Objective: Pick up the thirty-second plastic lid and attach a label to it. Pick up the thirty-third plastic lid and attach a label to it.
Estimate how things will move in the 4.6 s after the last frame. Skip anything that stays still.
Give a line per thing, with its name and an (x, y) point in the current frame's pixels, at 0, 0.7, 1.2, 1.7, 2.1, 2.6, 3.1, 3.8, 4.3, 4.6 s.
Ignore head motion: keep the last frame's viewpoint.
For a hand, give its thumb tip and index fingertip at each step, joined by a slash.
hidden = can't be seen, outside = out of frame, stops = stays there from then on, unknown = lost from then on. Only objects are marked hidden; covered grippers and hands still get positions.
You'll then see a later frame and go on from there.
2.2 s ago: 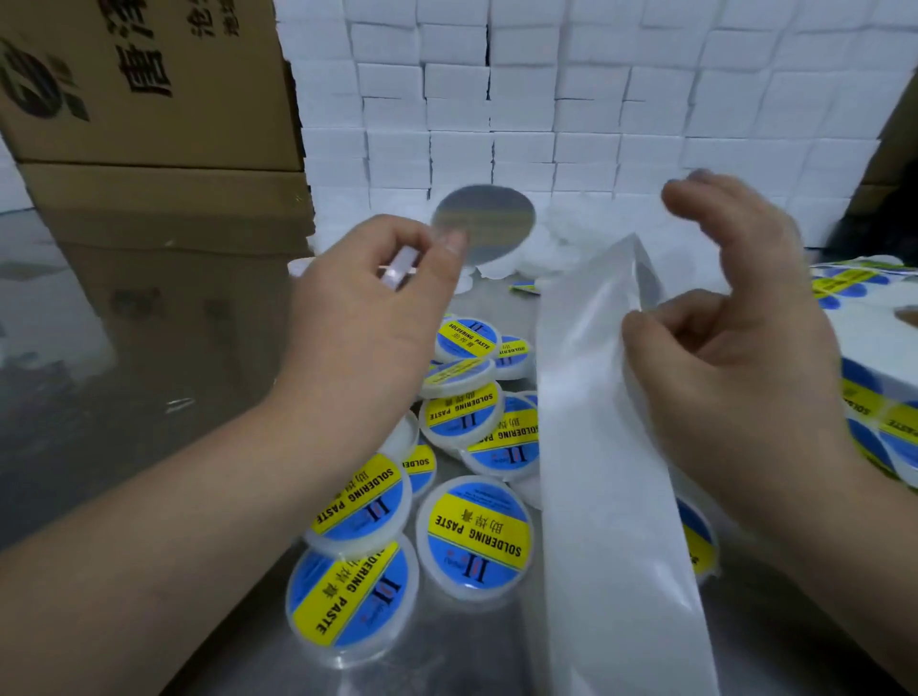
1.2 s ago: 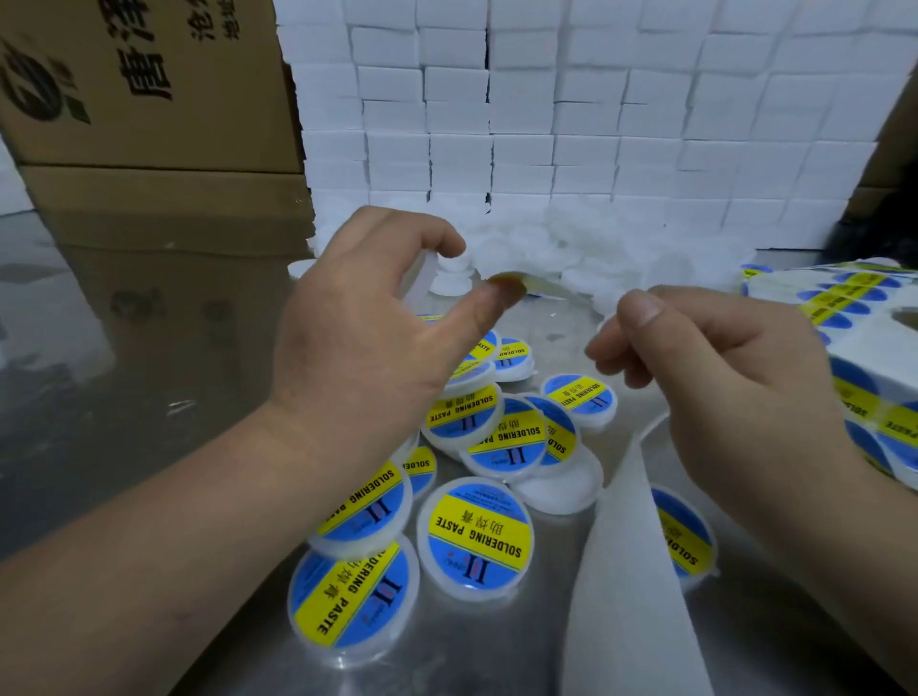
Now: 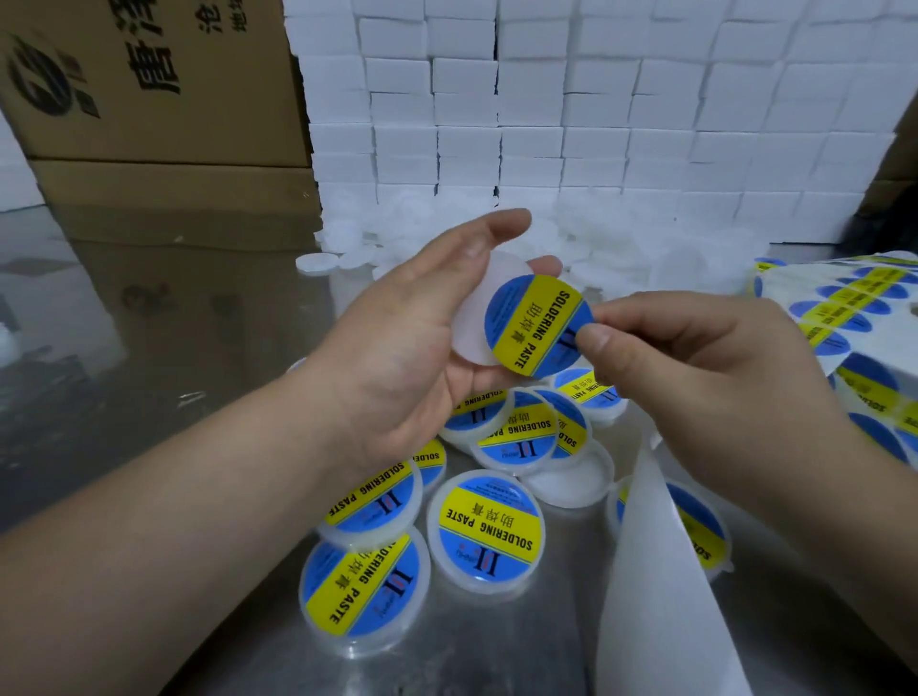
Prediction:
white plastic lid: (495, 309) (522, 332) (521, 337) (526, 341) (536, 342) (550, 354) (531, 333) (466, 382) (444, 389) (444, 389)
round blue and yellow label: (538, 326) (533, 337) (531, 339) (536, 345) (541, 348) (549, 353) (531, 333) (467, 378) (449, 397) (449, 397)
left hand: (497, 234)/(544, 220) (564, 329)/(579, 265) (567, 320)/(583, 271) (566, 320)/(604, 287) (568, 309)/(595, 257) (579, 300)/(587, 311) (556, 281)/(550, 270) (478, 321)/(473, 324) (650, 520)/(706, 418) (647, 524)/(693, 473)
right hand: (566, 333)/(553, 347) (563, 337)/(540, 352) (549, 339)/(554, 389) (555, 340)/(563, 387) (554, 344)/(549, 351) (592, 323)/(598, 387) (543, 366)/(559, 377) (617, 304)/(555, 334) (692, 267)/(614, 316) (693, 273)/(603, 311)

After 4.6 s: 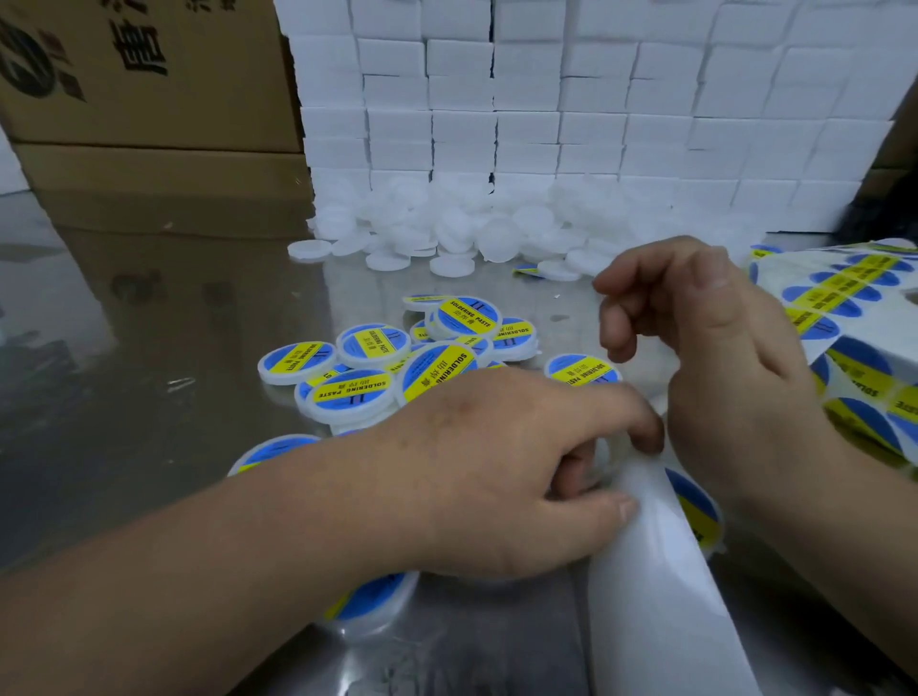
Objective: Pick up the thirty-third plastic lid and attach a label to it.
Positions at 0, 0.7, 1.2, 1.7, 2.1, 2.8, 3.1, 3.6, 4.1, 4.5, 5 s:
white plastic lid: hidden hidden hidden hidden hidden hidden hidden hidden (459, 204) (472, 229) (503, 306)
round blue and yellow label: hidden hidden hidden (627, 317) (567, 408) (524, 306) (636, 226) (623, 235) (587, 246) (573, 248) (560, 266)
round blue and yellow label: hidden hidden hidden hidden (554, 279) (505, 205) (641, 119) (615, 138) (570, 157) (559, 165) (548, 198)
long label backing strip: (653, 545) (573, 500) (625, 513) (650, 498) (582, 483) (547, 425) (635, 400) (651, 380) (641, 400) (633, 413) (607, 421)
left hand: (640, 505)/(686, 454) (572, 327)/(541, 345) (645, 377)/(640, 353) (689, 474)/(708, 401) (533, 228)/(554, 262) (490, 235)/(507, 285) (430, 209)/(447, 214) (444, 265)/(440, 255) (460, 184)/(462, 188) (458, 181)/(472, 188) (557, 291)/(562, 248)
right hand: (689, 250)/(598, 290) (659, 236)/(601, 316) (629, 270)/(625, 282) (599, 304)/(593, 312) (551, 403)/(484, 338) (504, 415)/(484, 375) (616, 291)/(590, 274) (619, 286)/(613, 265) (595, 290)/(576, 302) (580, 290)/(558, 296) (565, 298)/(538, 311)

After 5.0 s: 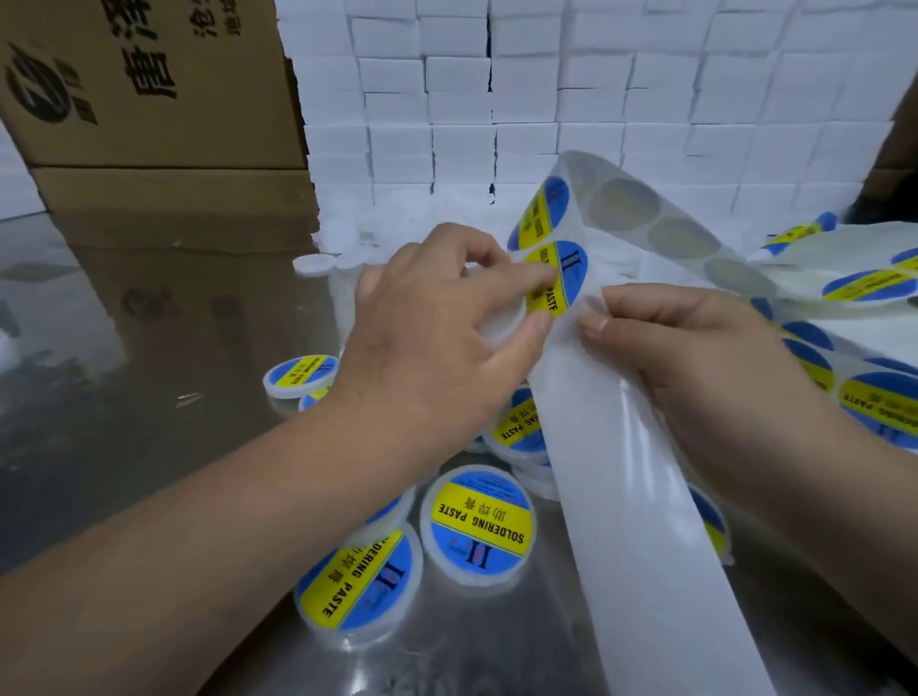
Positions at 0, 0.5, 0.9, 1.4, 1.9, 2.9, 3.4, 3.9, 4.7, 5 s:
white plastic lid: (499, 319) (479, 316) (471, 307) (460, 296) (448, 283) (409, 262) (476, 302) (507, 325) (513, 333) (515, 333)
round blue and yellow label: (554, 278) (554, 288) (459, 211) (510, 251) (559, 284) (631, 225) (505, 333) (512, 335) (518, 337) (518, 338)
round blue and yellow label: (539, 214) (541, 248) (566, 180) (579, 172) (525, 236) (568, 202) hidden hidden hidden hidden
long label backing strip: (602, 431) (595, 432) (615, 414) (625, 421) (620, 420) (672, 422) (607, 473) stops
left hand: (551, 303)/(556, 260) (574, 305)/(564, 309) (430, 173)/(444, 241) (490, 219)/(494, 274) (547, 268)/(523, 252) (418, 208)/(450, 201) (489, 256)/(543, 238) (549, 309)/(568, 263) (548, 328)/(576, 280) (553, 331)/(587, 287)
right hand: (560, 309)/(533, 323) (545, 329)/(520, 326) (614, 310)/(622, 184) (635, 312)/(562, 292) (607, 269)/(563, 336) (646, 232)/(629, 284) (557, 352)/(538, 378) (550, 346)/(528, 366) (533, 337)/(521, 353) (539, 339)/(527, 364)

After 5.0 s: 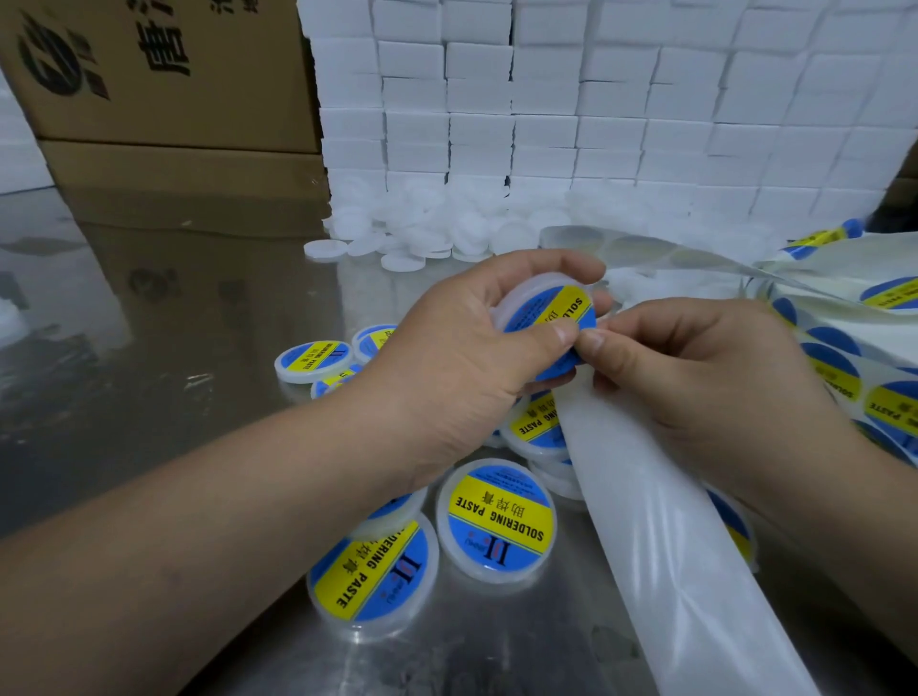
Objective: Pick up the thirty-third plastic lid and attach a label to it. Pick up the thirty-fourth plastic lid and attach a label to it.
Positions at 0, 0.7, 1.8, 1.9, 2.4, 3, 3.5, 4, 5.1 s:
white plastic lid: (545, 324) (550, 324) (503, 412) stops
round blue and yellow label: (549, 330) (552, 324) (503, 410) stops
round blue and yellow label: hidden (552, 238) (557, 234) (557, 235) (612, 236) (676, 237) (675, 233) (662, 237) (600, 272)
long label backing strip: (635, 474) (635, 474) (608, 441) (601, 442) (590, 412) (656, 433) (667, 395) (656, 374) (658, 441)
left hand: (581, 324)/(624, 279) (588, 261)/(582, 312) (554, 269)/(576, 234) (564, 270)/(584, 234) (553, 259)/(568, 212) (605, 306)/(630, 285) (450, 246)/(463, 216) (506, 231)/(509, 228) (627, 310)/(627, 262)
right hand: (569, 332)/(557, 357) (602, 309)/(573, 334) (591, 355)/(563, 319) (589, 363)/(568, 323) (700, 246)/(680, 259) (644, 293)/(622, 272) (669, 323)/(630, 255) (680, 363)/(637, 278) (608, 304)/(575, 299)

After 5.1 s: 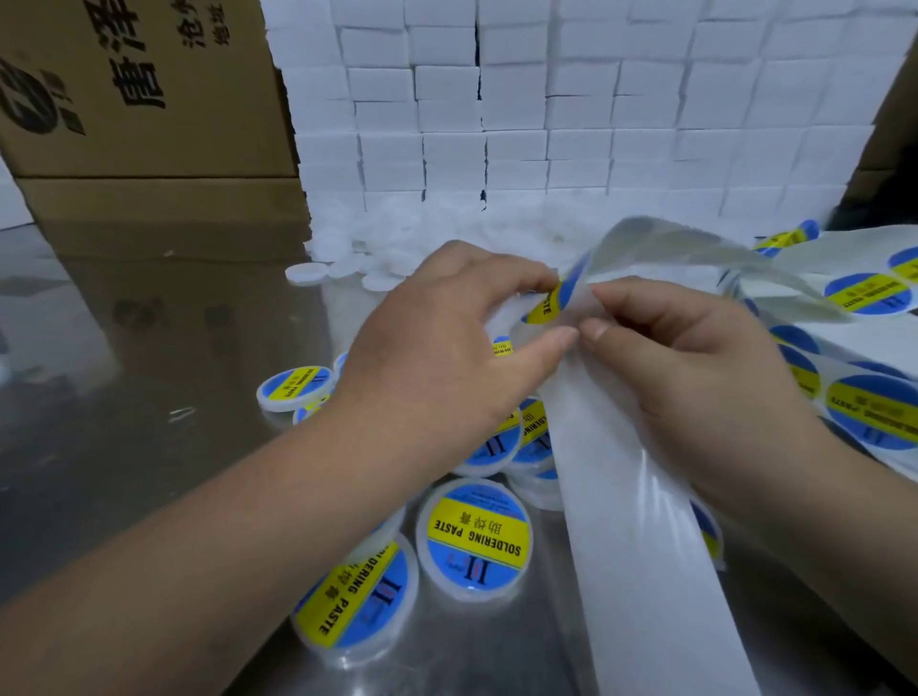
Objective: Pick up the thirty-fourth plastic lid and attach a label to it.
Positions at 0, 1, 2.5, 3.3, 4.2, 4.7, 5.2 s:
white plastic lid: (509, 313) (423, 287) (442, 293) (490, 308) (490, 313) (483, 282) (531, 363)
round blue and yellow label: (556, 293) (521, 270) (509, 306) (499, 310) (494, 315) (485, 286) (531, 364)
long label backing strip: (617, 452) (624, 446) (599, 458) (595, 471) (592, 467) (589, 462) (593, 486)
left hand: (584, 328)/(583, 280) (510, 243)/(485, 273) (453, 263)/(472, 238) (506, 283)/(513, 241) (502, 280)/(514, 243) (495, 249)/(520, 176) (547, 305)/(585, 307)
right hand: (566, 322)/(535, 320) (617, 341)/(555, 354) (530, 350)/(517, 330) (534, 359)/(498, 337) (528, 365)/(495, 337) (539, 333)/(509, 326) (530, 348)/(530, 354)

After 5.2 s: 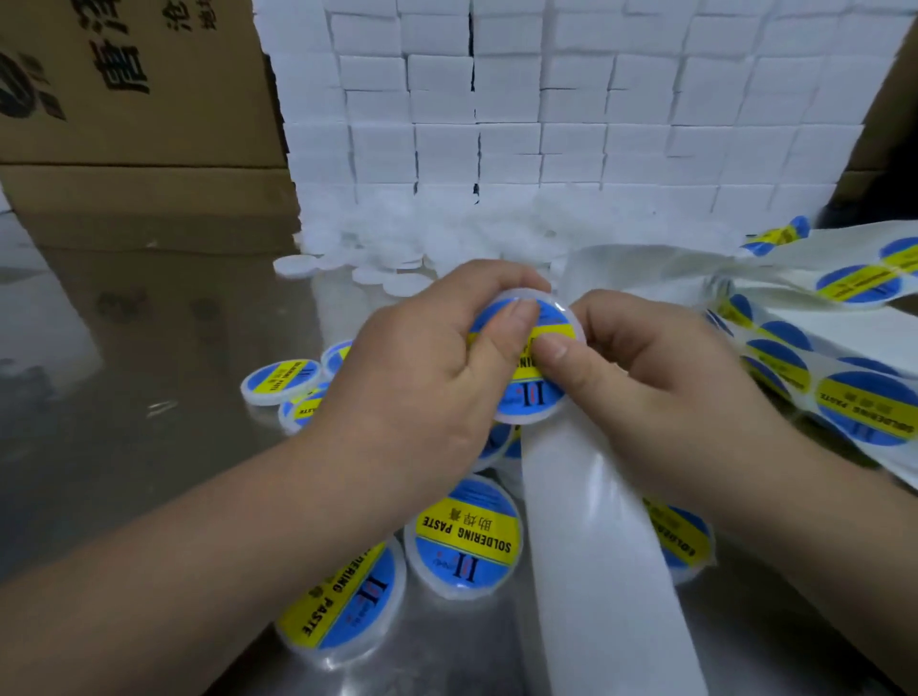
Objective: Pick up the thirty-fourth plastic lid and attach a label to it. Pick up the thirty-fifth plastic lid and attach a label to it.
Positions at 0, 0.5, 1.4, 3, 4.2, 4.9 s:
white plastic lid: (524, 354) (512, 343) (463, 355) (463, 355) hidden hidden
white plastic lid: hidden hidden hidden hidden (508, 284) (444, 285)
round blue and yellow label: (524, 356) (513, 343) (468, 349) hidden hidden hidden
round blue and yellow label: hidden hidden hidden (616, 298) (561, 286) (530, 267)
long label backing strip: (585, 481) (586, 465) (551, 411) (616, 410) (595, 443) (593, 450)
left hand: (541, 295)/(579, 297) (529, 294)/(529, 290) (501, 272)/(518, 242) (422, 283)/(410, 291) (549, 301)/(574, 270) (509, 252)/(513, 271)
right hand: (523, 339)/(522, 346) (554, 288)/(533, 361) (621, 315)/(561, 329) (629, 314)/(594, 234) (558, 286)/(551, 294) (563, 334)/(515, 314)

